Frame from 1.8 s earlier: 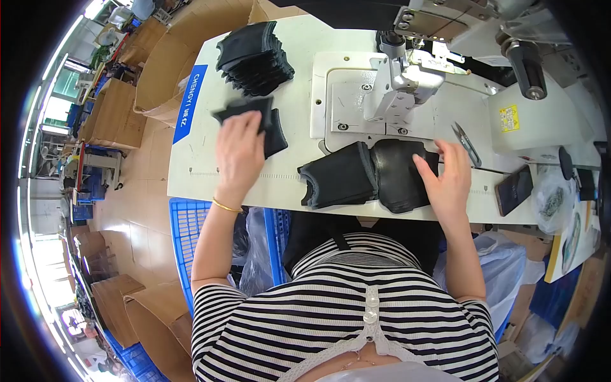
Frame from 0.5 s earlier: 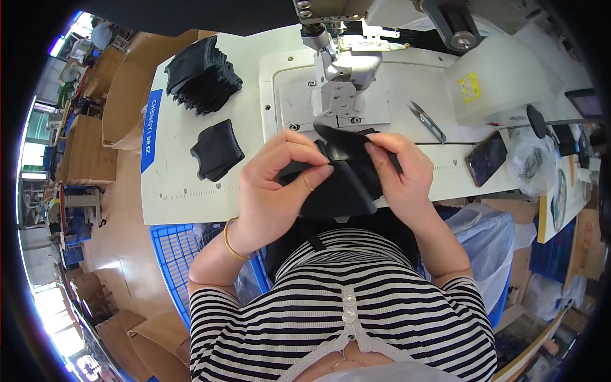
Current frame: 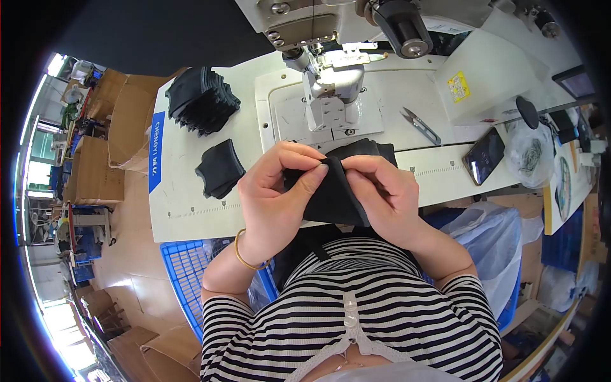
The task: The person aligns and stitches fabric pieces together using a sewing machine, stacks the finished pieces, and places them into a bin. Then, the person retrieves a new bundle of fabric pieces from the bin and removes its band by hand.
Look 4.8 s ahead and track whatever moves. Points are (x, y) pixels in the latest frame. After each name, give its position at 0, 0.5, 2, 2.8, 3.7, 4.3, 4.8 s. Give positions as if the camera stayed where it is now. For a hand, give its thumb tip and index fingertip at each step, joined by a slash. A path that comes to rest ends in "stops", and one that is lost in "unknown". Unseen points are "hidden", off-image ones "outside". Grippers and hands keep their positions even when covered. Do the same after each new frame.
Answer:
black fabric piece with grey edge: (331, 196) (332, 189) (304, 129) (302, 124) (292, 110) (304, 98) (306, 81)
left hand: (322, 172)/(317, 168) (325, 166)/(325, 156) (304, 77)/(304, 74) (306, 86)/(306, 71) (291, 70)/(295, 56) (307, 118)/(301, 88) (314, 113)/(324, 103)
right hand: (346, 180)/(344, 167) (344, 173)/(346, 162) (347, 120)/(334, 127) (349, 127)/(336, 134) (334, 111)/(322, 117) (326, 106)/(318, 102) (338, 112)/(327, 118)

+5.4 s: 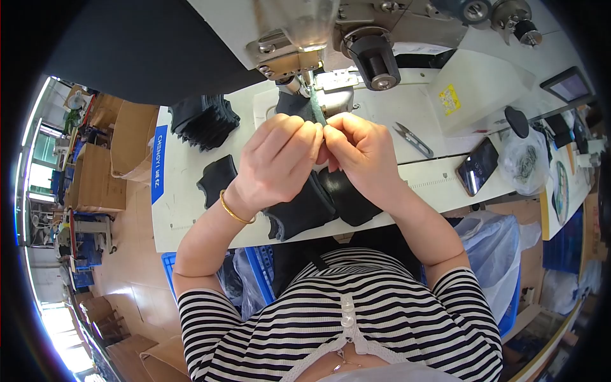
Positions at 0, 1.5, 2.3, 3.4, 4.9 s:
black fabric piece with grey edge: (297, 105) (295, 90) (290, 88) (195, 175) (223, 188)
left hand: (304, 144)/(319, 130) (290, 112)/(297, 98) (293, 107)/(297, 96) (186, 178)/(189, 169) (305, 186)/(305, 180)
right hand: (324, 131)/(324, 144) (329, 134)/(317, 141) (323, 142)/(313, 151) (360, 179)/(370, 159) (362, 171)/(369, 162)

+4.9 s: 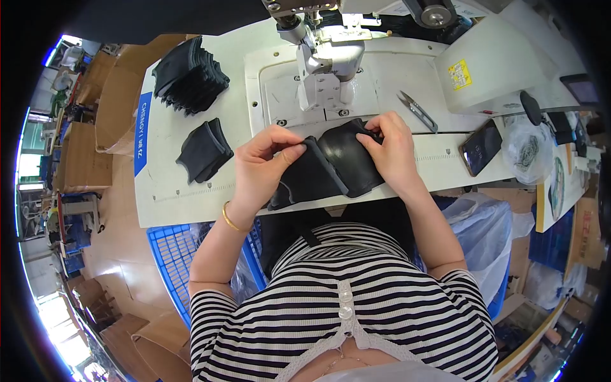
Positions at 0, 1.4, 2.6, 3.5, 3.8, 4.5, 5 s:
black fabric piece with grey edge: (307, 178) (337, 176) (310, 161) (294, 109) (296, 107) (294, 104) (288, 98)
left hand: (302, 150)/(301, 143) (341, 148)/(340, 137) (305, 115)/(304, 108) (299, 51)/(299, 47) stops
right hand: (362, 138)/(372, 129) (357, 154)/(359, 148) (359, 162)/(359, 153) (345, 98)/(332, 101) (346, 96)/(333, 98) (343, 104)/(330, 106) (339, 110)/(329, 111)

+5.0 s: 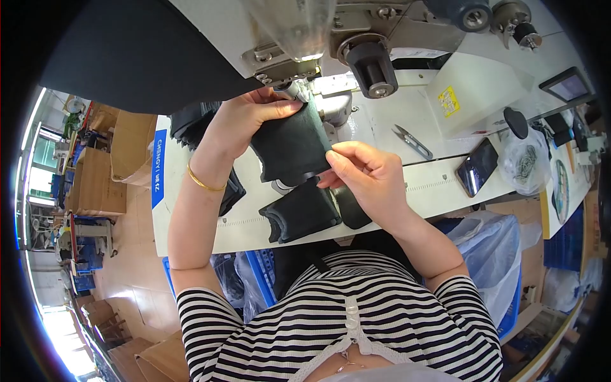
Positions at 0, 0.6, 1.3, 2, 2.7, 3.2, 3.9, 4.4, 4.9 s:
black fabric piece with grey edge: (290, 144) (285, 130) (307, 123) (317, 114) (313, 115) (308, 112) (308, 112) (305, 113) (293, 113)
left hand: (296, 104)/(293, 98) (281, 88)/(282, 72) (306, 134)/(305, 109) (308, 133)/(321, 121) (313, 132)/(325, 123) (314, 131)/(323, 120) (315, 132)/(320, 123) (315, 132)/(320, 124) (306, 134)/(317, 123)
right hand: (331, 156)/(324, 157) (324, 134)/(315, 137) (329, 134)/(326, 131) (327, 137)/(325, 141) (328, 139)/(331, 145) stops

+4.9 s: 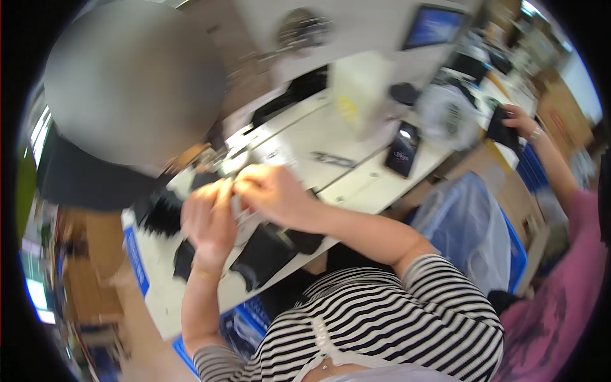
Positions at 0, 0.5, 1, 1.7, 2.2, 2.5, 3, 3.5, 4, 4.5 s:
black fabric piece with grey edge: (208, 181) (210, 178) (206, 183) (211, 178) (218, 176) (220, 177) (218, 174) (219, 170) (215, 164) (211, 164)
left hand: (224, 193)/(226, 182) (222, 199)/(225, 188) (225, 194)/(228, 186) (231, 192)/(229, 183) (225, 205)/(221, 187) (223, 204)/(222, 189) (222, 202)/(217, 184) (216, 198)/(212, 178) (212, 184)/(209, 171) (212, 179)/(208, 173)
right hand: (239, 186)/(244, 195) (240, 186)/(240, 196) (238, 186)/(243, 198) (239, 188)/(243, 196) (236, 186)/(239, 197) (237, 187)/(238, 197) (232, 182)/(235, 195) (233, 187)/(230, 197) (238, 193)/(236, 204) (244, 197)/(241, 208)

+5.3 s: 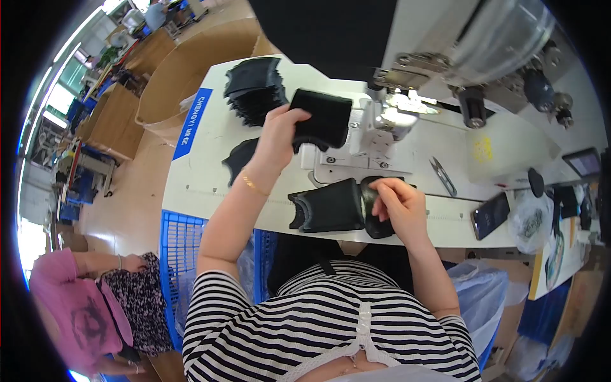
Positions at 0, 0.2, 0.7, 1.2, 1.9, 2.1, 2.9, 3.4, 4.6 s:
black fabric piece with grey edge: (321, 119) (275, 137) (251, 162) stops
black leather shoe upper with strap: (561, 221) (561, 221) (561, 221) (561, 221) (562, 215) (559, 200) (568, 190) hidden hidden
left hand: (305, 113)/(310, 109) (251, 132)/(258, 129) (274, 216)/(272, 202) outside/(411, 373) (387, 222)/(393, 208) (376, 216)/(379, 199) (377, 228)/(370, 203) (305, 219)/(285, 198) (298, 208)/(303, 197)
right hand: (379, 185)/(370, 188) (375, 187)/(366, 190) (389, 215)/(382, 216) (420, 232)/(419, 228) (561, 226)/(565, 226) (558, 204)/(564, 205) (566, 215)/(573, 210) (408, 248)/(410, 233) (333, 202)/(345, 167)

